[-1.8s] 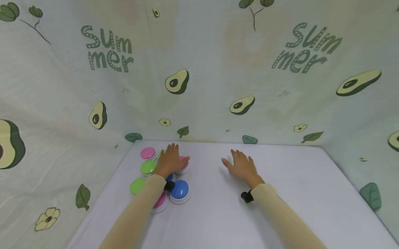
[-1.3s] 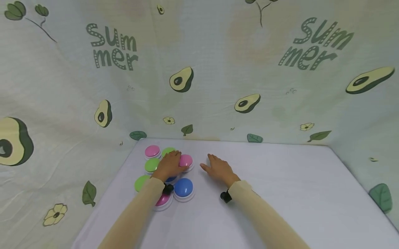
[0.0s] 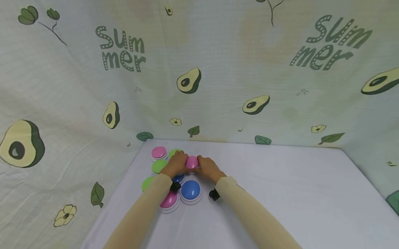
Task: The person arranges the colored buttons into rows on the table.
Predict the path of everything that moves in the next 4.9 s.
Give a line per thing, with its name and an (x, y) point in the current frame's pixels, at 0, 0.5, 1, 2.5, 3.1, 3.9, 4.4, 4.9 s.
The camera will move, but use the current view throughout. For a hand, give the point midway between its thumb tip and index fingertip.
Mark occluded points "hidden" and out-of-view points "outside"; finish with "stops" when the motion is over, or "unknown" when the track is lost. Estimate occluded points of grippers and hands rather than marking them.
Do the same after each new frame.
pink button with white base: (192, 163) (193, 164) (197, 165) (230, 163) (234, 164) stops
left hand: (190, 169) (190, 169) (194, 169) (228, 164) (232, 165) (231, 165) (231, 165) (224, 169)
right hand: (194, 168) (195, 168) (201, 167) (235, 164) (240, 165) (239, 166) (239, 166) (236, 163)

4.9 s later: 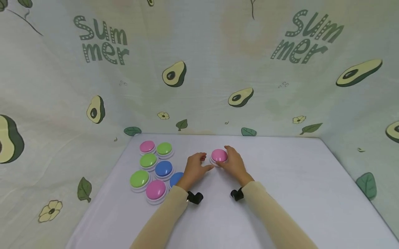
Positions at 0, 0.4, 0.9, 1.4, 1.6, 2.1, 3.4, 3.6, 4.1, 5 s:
blue button with white base: (178, 181) (178, 181) (179, 182) (179, 182) (179, 182) (179, 182) (201, 171) (207, 169) (225, 163) (242, 158)
left hand: (210, 161) (194, 170) (180, 180) (177, 184) (177, 184) (176, 185) (196, 174) (203, 172) (220, 165) (236, 161)
right hand: (222, 156) (206, 159) (188, 173) (183, 182) (183, 185) (183, 184) (205, 173) (212, 171) (229, 165) (247, 159)

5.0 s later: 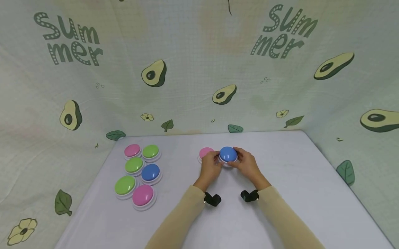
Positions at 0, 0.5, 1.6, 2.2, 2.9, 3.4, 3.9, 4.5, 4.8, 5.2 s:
left hand: (223, 159) (226, 160) (226, 161) (227, 162) (216, 166) (173, 175) (143, 187) (137, 198) stops
right hand: (233, 157) (235, 156) (234, 155) (235, 155) (225, 154) (194, 165) (165, 181) (151, 194) (148, 197) (148, 198)

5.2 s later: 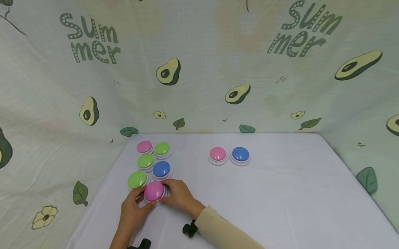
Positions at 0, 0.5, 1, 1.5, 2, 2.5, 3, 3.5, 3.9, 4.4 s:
magenta-pink button with white base: (154, 192) (156, 192) (164, 190) (180, 183) (199, 173) (216, 167) (231, 161) (244, 159) (252, 157) (263, 157)
left hand: (149, 196) (151, 196) (159, 195) (176, 187) (195, 177) (212, 171) (227, 166) (240, 161) (247, 160) (259, 162)
right hand: (159, 194) (160, 194) (167, 193) (184, 185) (204, 176) (221, 169) (236, 163) (249, 160) (258, 158) (269, 158)

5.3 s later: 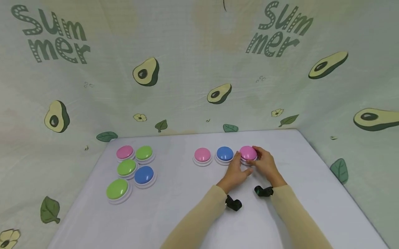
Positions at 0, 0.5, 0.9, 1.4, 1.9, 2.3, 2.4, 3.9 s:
left hand: (249, 162) (249, 162) (249, 163) (248, 165) (248, 165) (246, 171) (244, 173) (113, 183)
right hand: (254, 154) (253, 154) (253, 155) (252, 155) (253, 155) (254, 156) (252, 155) (139, 189)

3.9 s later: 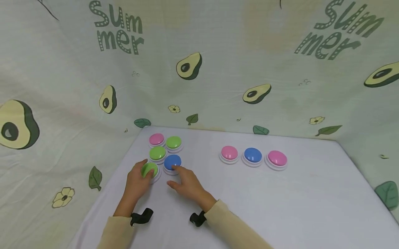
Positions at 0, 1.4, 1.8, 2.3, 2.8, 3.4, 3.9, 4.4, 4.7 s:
green button with white base: (150, 172) (149, 174) (156, 178) (172, 180) (200, 177) (236, 175) (266, 176) (290, 179) (300, 175)
left hand: (148, 167) (144, 179) (150, 181) (166, 186) (194, 184) (234, 183) (264, 185) (290, 192) (304, 190)
right hand: (170, 176) (156, 179) (161, 182) (177, 183) (205, 180) (244, 179) (274, 179) (297, 181) (307, 178)

